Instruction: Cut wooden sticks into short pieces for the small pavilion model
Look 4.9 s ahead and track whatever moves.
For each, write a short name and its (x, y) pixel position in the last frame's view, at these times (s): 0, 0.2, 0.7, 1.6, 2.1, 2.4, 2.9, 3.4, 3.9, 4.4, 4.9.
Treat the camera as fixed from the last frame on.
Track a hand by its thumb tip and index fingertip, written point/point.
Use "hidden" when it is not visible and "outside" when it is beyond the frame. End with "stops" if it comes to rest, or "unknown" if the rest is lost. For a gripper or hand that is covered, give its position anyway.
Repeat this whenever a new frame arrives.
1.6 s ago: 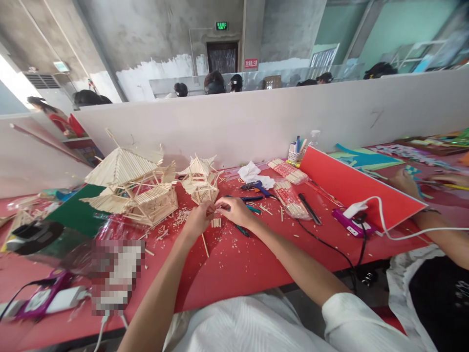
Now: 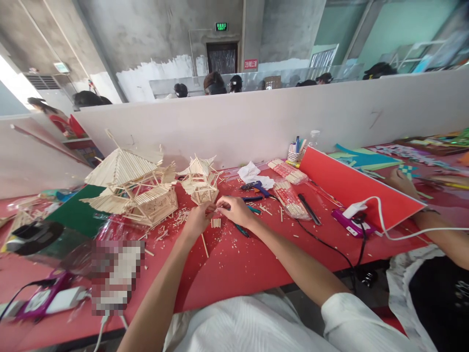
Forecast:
blue-handled cutting pliers: (250, 200) (250, 200) (250, 200) (235, 201) (235, 205) (236, 200) (229, 204) (226, 207) stops
left hand: (212, 215)/(217, 209) (212, 214)/(217, 210) (216, 213)/(219, 211) (211, 215)/(215, 214) (210, 214)/(212, 213) (216, 212)/(212, 212) (216, 210)/(208, 203) stops
right hand: (218, 210)/(216, 209) (218, 209)/(216, 209) (219, 209)/(216, 209) (230, 206)/(232, 198) (239, 215)/(241, 202) (242, 205)/(241, 197) (236, 209)/(230, 204) (232, 211)/(224, 206) (232, 212)/(224, 207) stops

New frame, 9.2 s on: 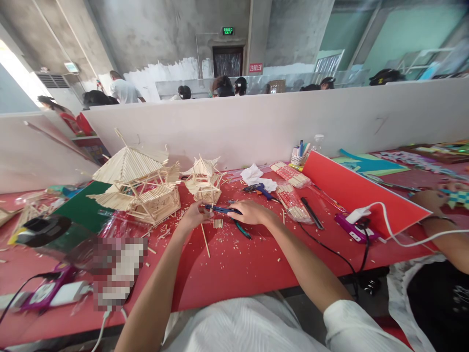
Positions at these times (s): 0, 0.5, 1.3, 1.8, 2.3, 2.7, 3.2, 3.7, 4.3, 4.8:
blue-handled cutting pliers: (225, 209) (224, 209) (227, 208) (228, 208) (226, 208) (225, 208) (233, 209) (244, 197) (244, 203) (248, 205)
left hand: (216, 215)/(210, 207) (216, 215)/(210, 206) (212, 221)/(210, 221) (205, 210)/(212, 199) (214, 212)/(218, 205) (212, 210)/(218, 204) (218, 213)/(223, 207) (210, 217)/(214, 216) (209, 219)/(215, 218) (209, 221)/(218, 219)
right hand: (228, 214)/(230, 214) (228, 213)/(234, 213) (232, 212)/(234, 211) (232, 212)/(236, 211) (229, 212)/(236, 211) (227, 212)/(236, 210) (236, 214)/(245, 214) (247, 203)/(253, 197) (245, 208)/(248, 200) (224, 227)/(222, 219)

